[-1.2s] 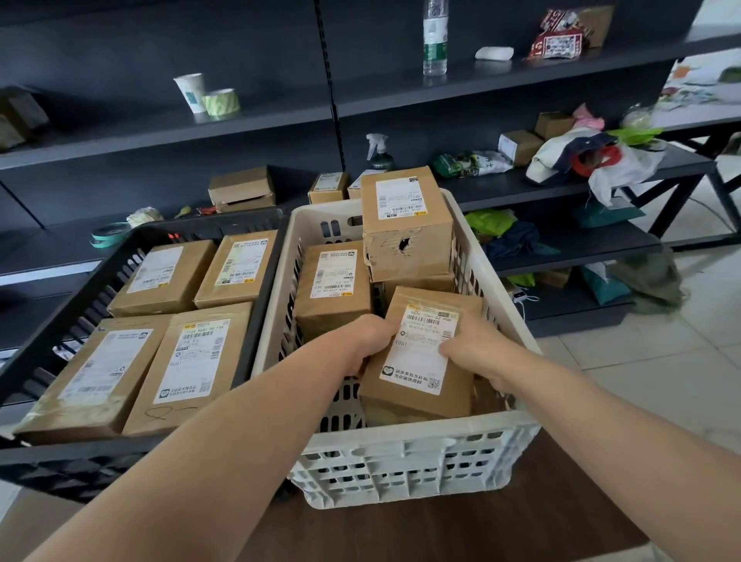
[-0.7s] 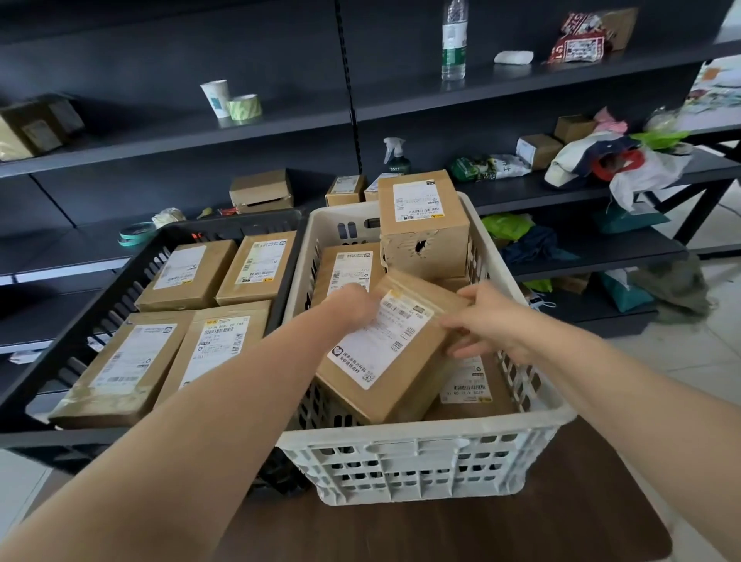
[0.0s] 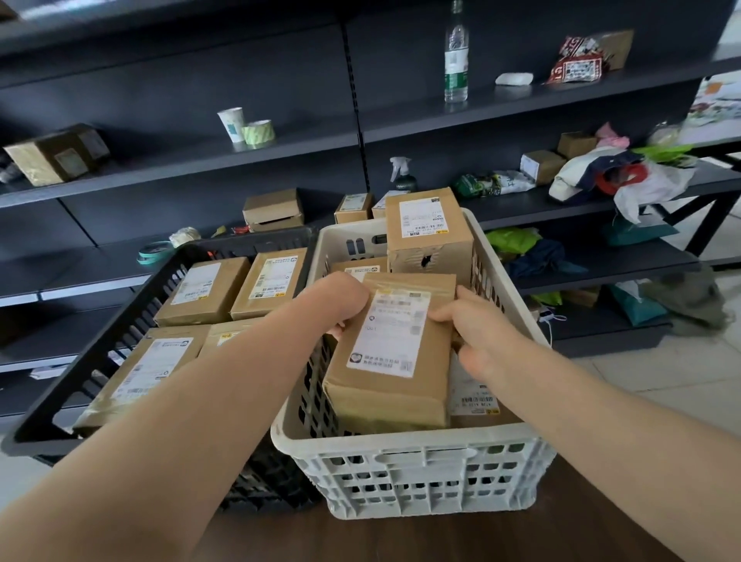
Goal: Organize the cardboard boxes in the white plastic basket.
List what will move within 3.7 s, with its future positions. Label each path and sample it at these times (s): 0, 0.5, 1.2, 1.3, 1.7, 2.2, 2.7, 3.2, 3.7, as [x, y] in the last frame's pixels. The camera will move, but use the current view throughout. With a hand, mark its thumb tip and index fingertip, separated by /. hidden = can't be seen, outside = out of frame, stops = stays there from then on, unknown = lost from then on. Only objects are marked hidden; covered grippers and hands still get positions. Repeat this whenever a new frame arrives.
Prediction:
taped cardboard box with white label: [391, 348] [355, 378] [370, 391] [380, 395] [380, 395] [380, 395] [380, 395] hidden hidden
cardboard box with torn hole: [427, 234] [427, 234] [427, 234] [427, 234] [428, 236] [430, 262] [371, 345] [364, 376] [362, 376]
left hand: [359, 288]/[357, 314] [346, 324]/[331, 319] [338, 332]/[343, 341] [343, 326]/[348, 337] [394, 238]/[388, 249] [396, 237]/[395, 257] [345, 336]/[324, 337] [343, 370]/[337, 348] [337, 370]/[343, 351]
right hand: [431, 317]/[423, 289] [382, 331]/[380, 331] [402, 344]/[405, 334] [408, 345]/[413, 334] [463, 274]/[471, 240] [452, 251]/[466, 244] [392, 339]/[409, 313] [391, 361]/[394, 344] [398, 352]/[401, 340]

